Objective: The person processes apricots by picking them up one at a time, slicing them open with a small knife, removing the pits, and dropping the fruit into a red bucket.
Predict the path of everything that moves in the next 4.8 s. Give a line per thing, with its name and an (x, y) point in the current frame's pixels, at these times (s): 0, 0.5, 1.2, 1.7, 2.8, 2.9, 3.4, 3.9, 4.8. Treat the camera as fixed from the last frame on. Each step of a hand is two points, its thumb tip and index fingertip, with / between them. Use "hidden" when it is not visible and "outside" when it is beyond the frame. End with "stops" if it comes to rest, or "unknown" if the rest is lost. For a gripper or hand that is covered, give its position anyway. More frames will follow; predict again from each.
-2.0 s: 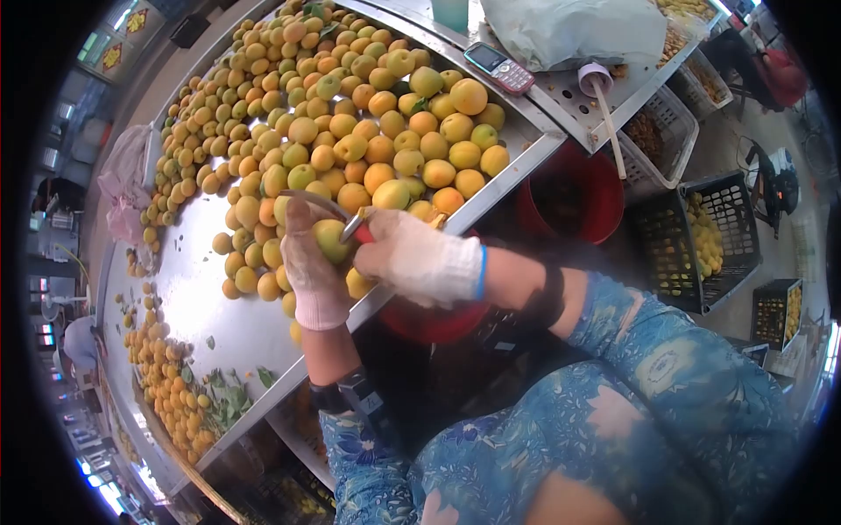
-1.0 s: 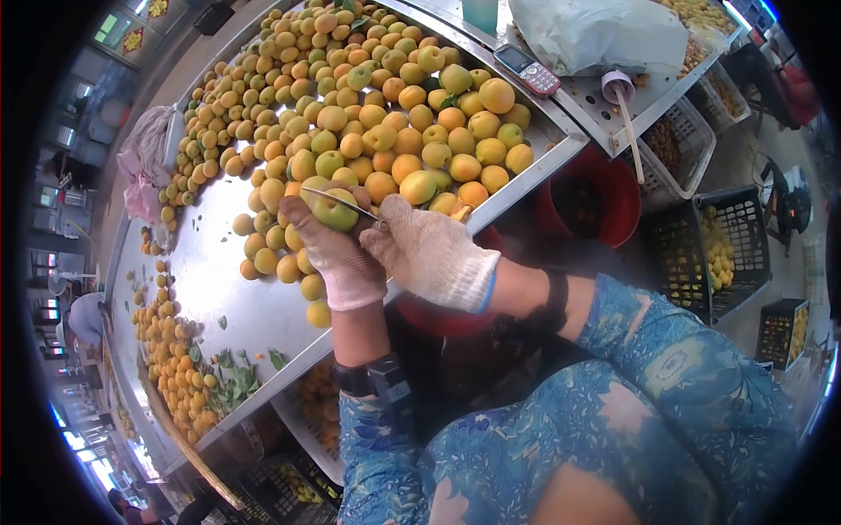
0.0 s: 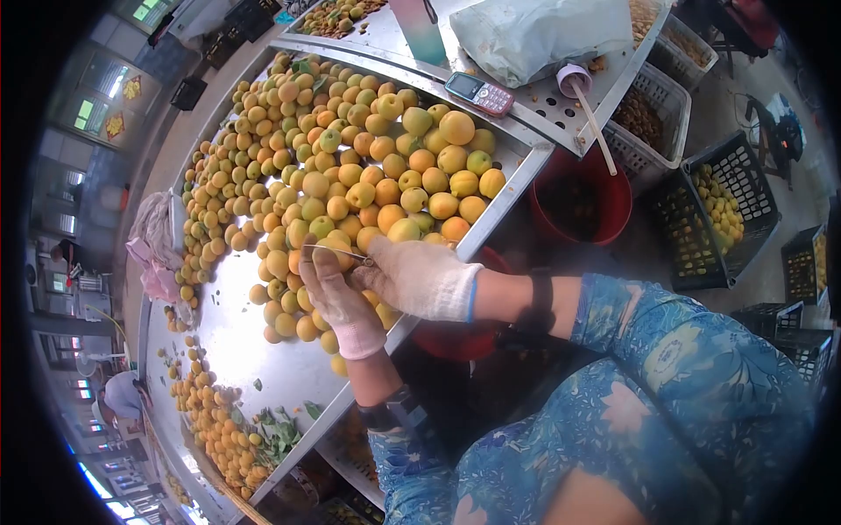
small curved knife with red handle: (364, 260) (363, 264) (372, 267) (379, 252) (380, 263) (384, 264) (401, 235) (401, 249) (406, 223)
large yellow-green apricot: (332, 255) (337, 264) (347, 261) (373, 254) (373, 261) (376, 262) (369, 259) (366, 254) (360, 252)
left hand: (320, 254)/(330, 237) (311, 262)/(331, 240) (320, 253)/(342, 236) (395, 254)/(379, 243) (405, 255)/(376, 246) (404, 257)/(374, 246) (375, 263)/(359, 240) (374, 264)/(363, 245) (365, 243)/(340, 227)
right hand: (366, 272)/(384, 263) (362, 281)/(383, 268) (381, 281)/(394, 263) (387, 275)/(386, 263) (393, 284)/(390, 274) (397, 289)/(396, 279) (402, 284)/(420, 280) (393, 277)/(403, 280) (380, 248)/(381, 245)

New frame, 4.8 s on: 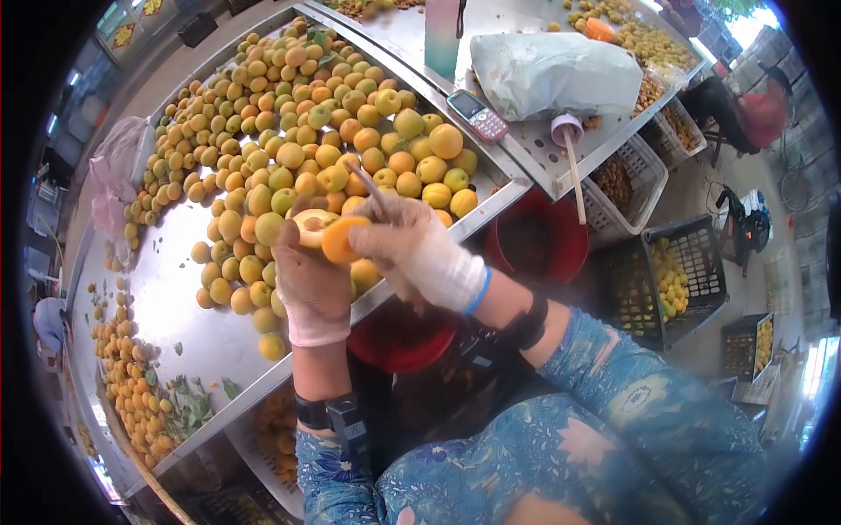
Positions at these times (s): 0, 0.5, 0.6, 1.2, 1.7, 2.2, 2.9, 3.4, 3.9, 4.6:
small curved knife with red handle: (385, 214) (377, 316) (383, 333) (622, 361) (741, 430) (750, 444) (737, 448) (675, 393) (616, 415) (427, 461)
large yellow-green apricot: (326, 232) (357, 294) (368, 319) (499, 388) (547, 435) (539, 428) (517, 442) (531, 482) (445, 444) (369, 427)
left hand: (332, 225)/(310, 203) (330, 274)/(347, 261) (337, 283)/(355, 269) (490, 349)/(508, 339) (522, 418)/(574, 389) (520, 414)/(545, 374) (516, 428)/(515, 386) (512, 457)/(554, 446) (362, 426)/(449, 402) (276, 430)/(336, 377)
right hand: (352, 232)/(352, 229) (385, 323)/(374, 291) (391, 350)/(375, 304) (663, 282)/(646, 312) (791, 409)/(746, 406) (759, 467)/(723, 452) (743, 463)/(685, 475) (740, 337)/(665, 392) (618, 401)/(576, 414) (397, 478)/(418, 462)

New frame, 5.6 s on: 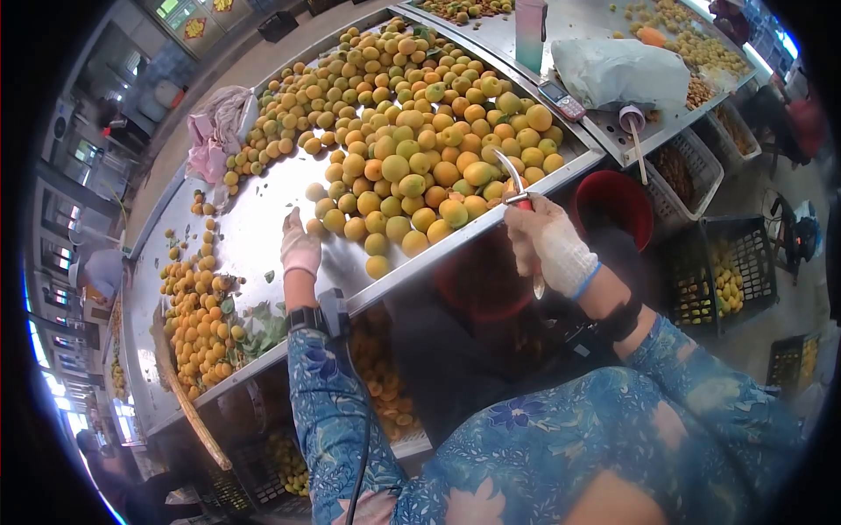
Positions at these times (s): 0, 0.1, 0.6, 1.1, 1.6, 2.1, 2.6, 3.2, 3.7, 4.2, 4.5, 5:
small curved knife with red handle: (523, 205) (519, 205) (464, 238) (528, 246) (529, 269) (541, 292) (559, 269) (574, 241) (553, 255) (555, 256) (554, 260) (559, 253)
small yellow-green apricot: (315, 227) (318, 225) (345, 266) (487, 255) (502, 276) (490, 285) (528, 249) (556, 229) (529, 229) (527, 229) (531, 234) (566, 261)
left hand: (308, 228)/(293, 211) (316, 227)/(303, 209) (321, 254)/(347, 254) (490, 253)/(484, 224) (486, 246)/(496, 243) (478, 250)/(489, 243) (475, 215)/(527, 203) (531, 213)/(546, 198) (519, 215)/(523, 196) (497, 208)/(513, 189) (516, 218)/(516, 207) (596, 266)/(565, 253)
right hand: (508, 209)/(508, 210) (505, 215)/(506, 211) (460, 252)/(449, 234) (533, 267)/(527, 211) (530, 292)/(529, 247) (544, 332)/(535, 321) (560, 288)/(568, 227) (572, 266)/(575, 224) (562, 279)/(570, 224) (560, 276)/(570, 219) (556, 280)/(568, 221) (554, 273)/(550, 260)

